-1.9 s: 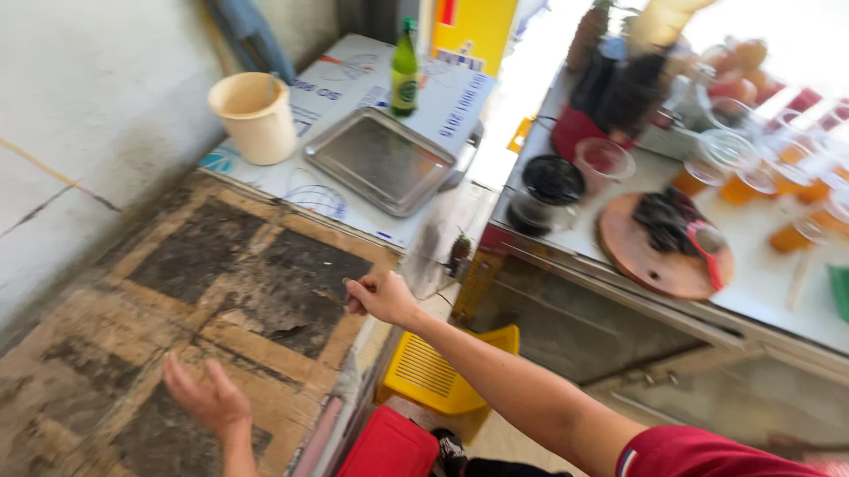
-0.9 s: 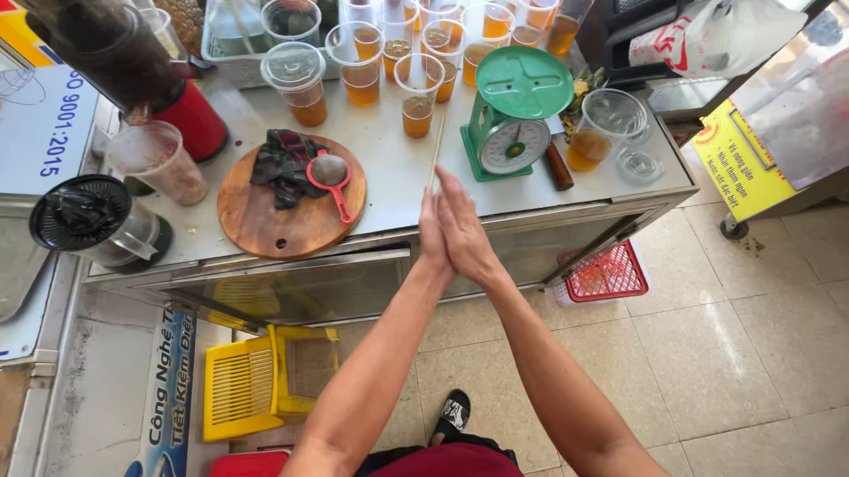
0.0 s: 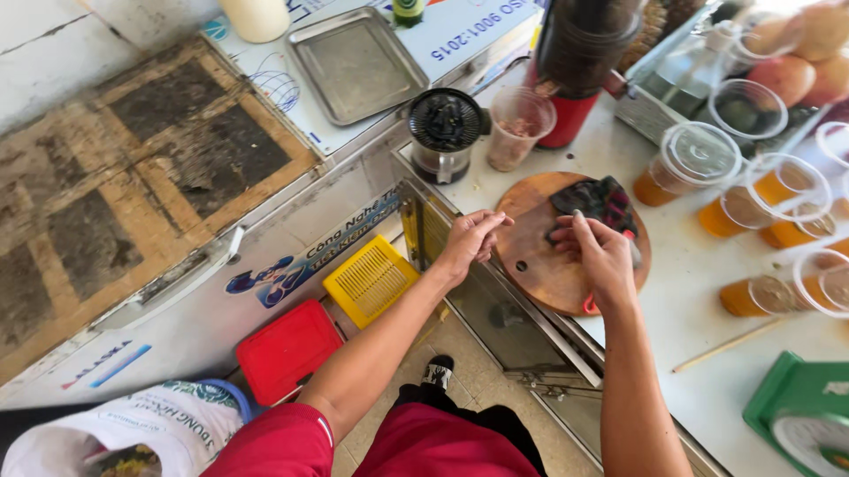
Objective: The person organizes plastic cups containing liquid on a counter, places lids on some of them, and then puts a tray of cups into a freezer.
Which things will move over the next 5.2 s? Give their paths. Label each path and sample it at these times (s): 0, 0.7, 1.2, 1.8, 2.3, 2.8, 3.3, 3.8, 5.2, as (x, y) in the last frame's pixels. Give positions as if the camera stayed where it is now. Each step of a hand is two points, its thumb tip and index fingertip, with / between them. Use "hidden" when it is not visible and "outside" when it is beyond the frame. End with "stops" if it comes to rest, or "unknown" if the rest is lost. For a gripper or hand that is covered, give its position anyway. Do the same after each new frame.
metal tray: (356, 64) (356, 64) (356, 64) (365, 71) (314, 128) (302, 176) (304, 179) (255, 182) (255, 182)
lidded plastic cup of orange liquid: (682, 164) (682, 164) (705, 157) (452, 190) (320, 124) (182, 109) (172, 110) (122, 73) hidden
left hand: (500, 217)/(508, 227) (404, 222)/(413, 221) (369, 182)/(376, 183) (360, 126)/(358, 127) (281, 188)/(277, 189) (264, 247)/(261, 249) (255, 245)/(251, 246) (321, 116)/(321, 103) outside
right hand: (577, 216)/(559, 221) (710, 164)/(705, 181) (751, 165)/(743, 180) (534, 221)/(524, 219) (396, 148)/(388, 151) (221, 109)/(228, 118) (204, 106)/(215, 120) (335, 91)/(329, 95) outside

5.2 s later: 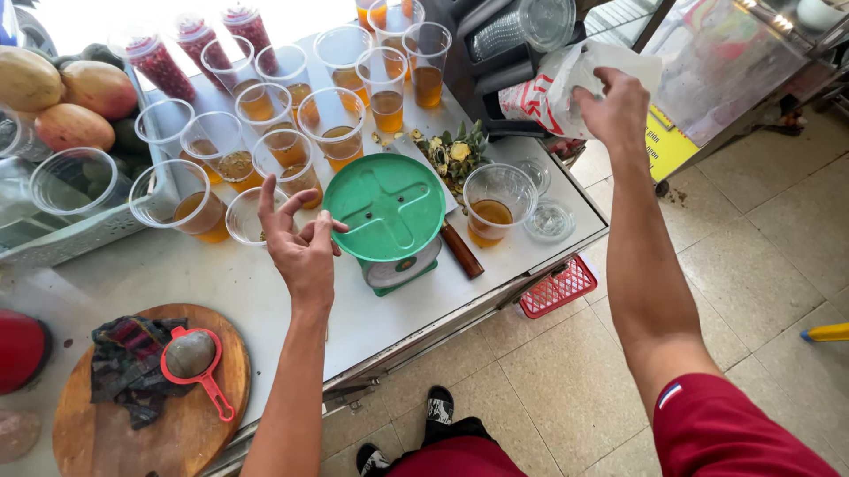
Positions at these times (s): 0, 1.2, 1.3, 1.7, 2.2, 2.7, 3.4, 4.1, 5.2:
stack of large clear lids: hidden (587, 53) (482, 89) (162, 295) (134, 319) (138, 323) (127, 315) (131, 311) (2, 390)
clear plastic lid: hidden hidden hidden hidden hidden (218, 255) (217, 221) stops
left hand: (323, 216)/(278, 179) (297, 191)/(286, 176) (304, 191)/(284, 173) (119, 298)/(133, 246) (128, 325)/(130, 266) (96, 318)/(140, 265) (84, 310)/(124, 264) (76, 309)/(132, 261) outside/(55, 312)
right hand: (579, 93)/(601, 74) (575, 58)/(595, 42) (486, 92)/(506, 70) (172, 354)/(133, 300) (132, 362)/(136, 269) (194, 253)/(205, 218) (126, 318)/(126, 313) (125, 314)/(127, 317) (132, 233)/(146, 236)

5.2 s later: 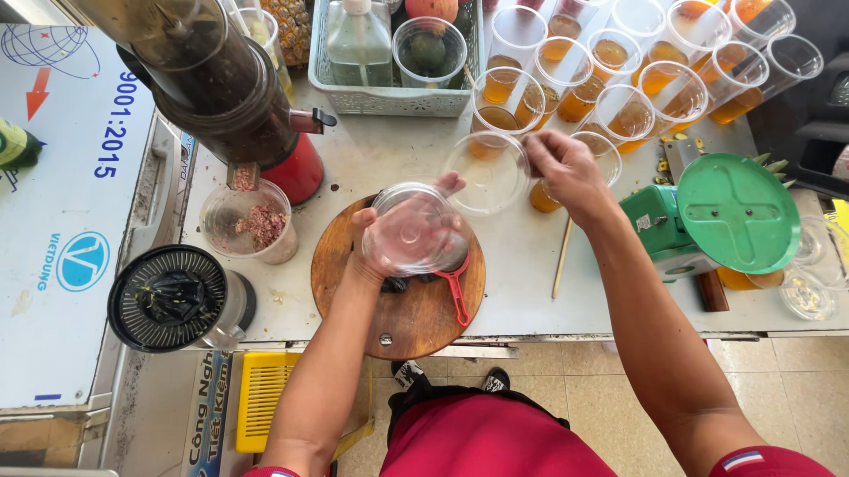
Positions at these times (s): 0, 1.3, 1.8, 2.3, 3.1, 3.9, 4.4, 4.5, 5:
plastic cup of orange liquid: (503, 111) (503, 111) (477, 114) (393, 155) outside outside hidden hidden hidden
stack of large clear lids: (411, 228) (446, 158) (400, 172) (265, 341) outside outside (285, 403) (353, 370) (606, 284)
clear plastic lid: (486, 172) (502, 96) (483, 95) (375, 144) outside outside hidden hidden hidden
left hand: (364, 211)/(454, 180) (424, 127)/(461, 112) (362, 141)/(409, 120) (185, 354)/(247, 289) outside outside (225, 363)/(288, 345) (294, 340)/(360, 330) (565, 231)/(614, 237)
right hand: (525, 140)/(516, 145) (474, 97)/(496, 71) (455, 130)/(493, 72) (394, 180)/(381, 97) outside outside (293, 435)/(284, 341) (387, 375)/(388, 298) (619, 334)/(630, 237)

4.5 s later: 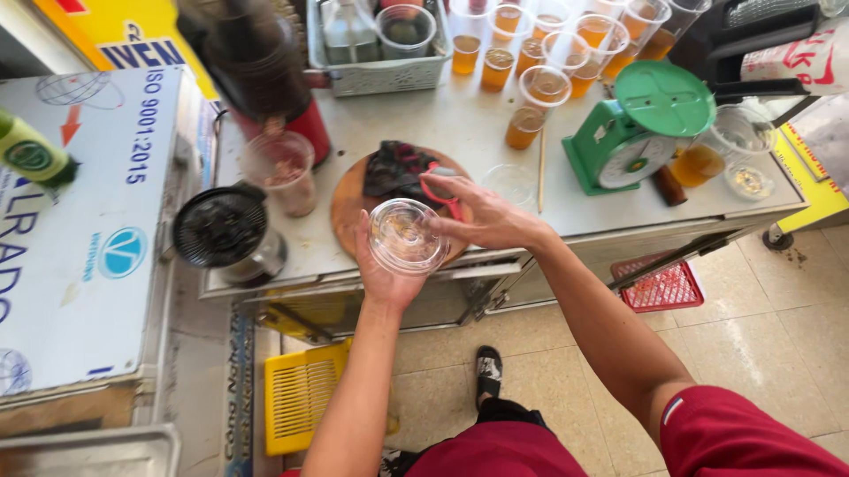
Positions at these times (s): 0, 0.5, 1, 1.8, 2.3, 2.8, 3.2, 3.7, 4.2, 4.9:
stack of large clear lids: (407, 237) (592, 149) (791, 98) (685, 70) (529, 152) (510, 136) (506, 142) (515, 163) (598, 243) (708, 206)
small clear plastic lid: hidden hidden hidden (616, 109) (463, 161) (462, 149) stops
clear plastic lid: hidden hidden hidden hidden hidden hidden hidden hidden (717, 177) (831, 97)
left hand: (359, 214)/(409, 205) (553, 112)/(592, 120) (764, 45)/(786, 73) (636, 55)/(660, 36) (464, 138)/(429, 118) (486, 147)/(487, 130) (479, 151)/(487, 132) (493, 163)/(498, 149) (644, 174)/(655, 186) (736, 148)/(728, 156)
right hand: (435, 227)/(427, 174) (609, 181)/(603, 108) (758, 146)/(814, 47) (705, 59)/(708, 31) (542, 137)/(539, 125) (498, 147)/(495, 144) (501, 149)/(491, 150) (525, 154)/(523, 160) (748, 178)/(732, 189) (750, 142)/(784, 90)

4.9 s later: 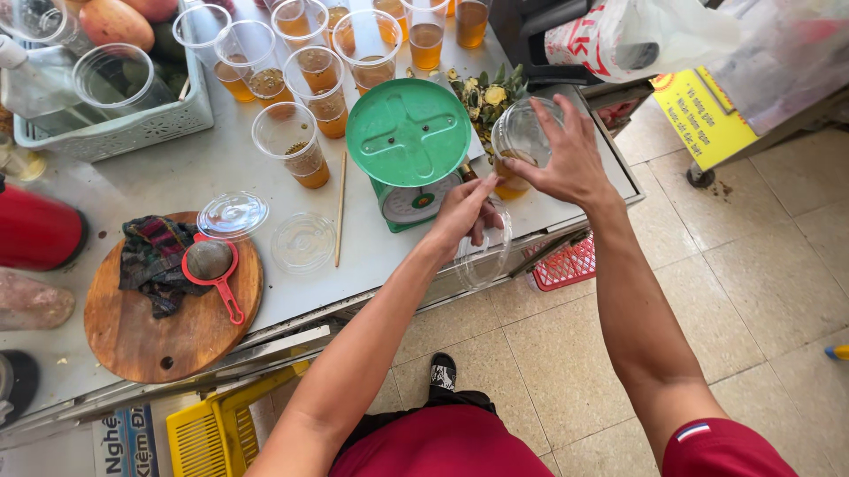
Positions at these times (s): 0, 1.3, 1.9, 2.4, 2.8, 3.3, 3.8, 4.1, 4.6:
plastic cup of amber liquid: (521, 151) (501, 161) outside outside outside outside hidden hidden hidden
stack of large clear lids: (483, 246) (443, 257) (131, 384) outside outside outside (221, 217) (306, 191) (329, 200)
clear plastic lid: (529, 134) (488, 150) outside outside outside outside hidden hidden hidden
left hand: (493, 179)/(503, 180) (429, 207)/(440, 235) (27, 449)/(41, 428) outside outside outside (158, 322)/(191, 303) (283, 233)/(300, 223) (297, 167)/(273, 155)
right hand: (508, 168)/(534, 98) (497, 194)/(492, 110) (52, 436)/outside outside outside outside (122, 311)/(158, 211) (243, 222)/(279, 160) outside

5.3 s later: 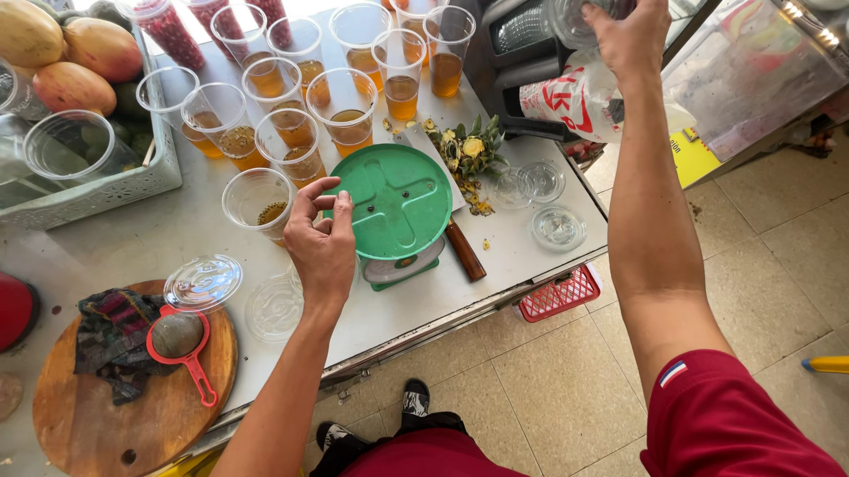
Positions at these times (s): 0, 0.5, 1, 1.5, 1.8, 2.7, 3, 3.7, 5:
plastic cup of passion fruit juice: (261, 207) (261, 207) (261, 207) (261, 207) (261, 207) (227, 137) outside (347, 2) (347, 2)
stack of small clear lids: (585, 19) (322, 163) (68, 307) (93, 298) (144, 287) (33, 221) (76, 68) outside (174, 51)
small clear plastic lid: hidden hidden hidden (216, 214) (242, 220) (198, 79) (262, 34) outside outside
left hand: (344, 198)/(336, 183) (342, 179)/(299, 142) (191, 300)/(158, 228) (149, 272)/(151, 240) (166, 258)/(195, 240) (56, 208)/(103, 176) (74, 80)/(136, 64) (169, 5)/(223, 13) (172, 49)/(211, 61)
right hand: (591, 10)/outside (355, 166)/(374, 144) (178, 336)/(131, 232) (193, 239)/(206, 170) (225, 245)/(234, 193) (199, 116)/(204, 44) outside outside (279, 57)/(274, 25)

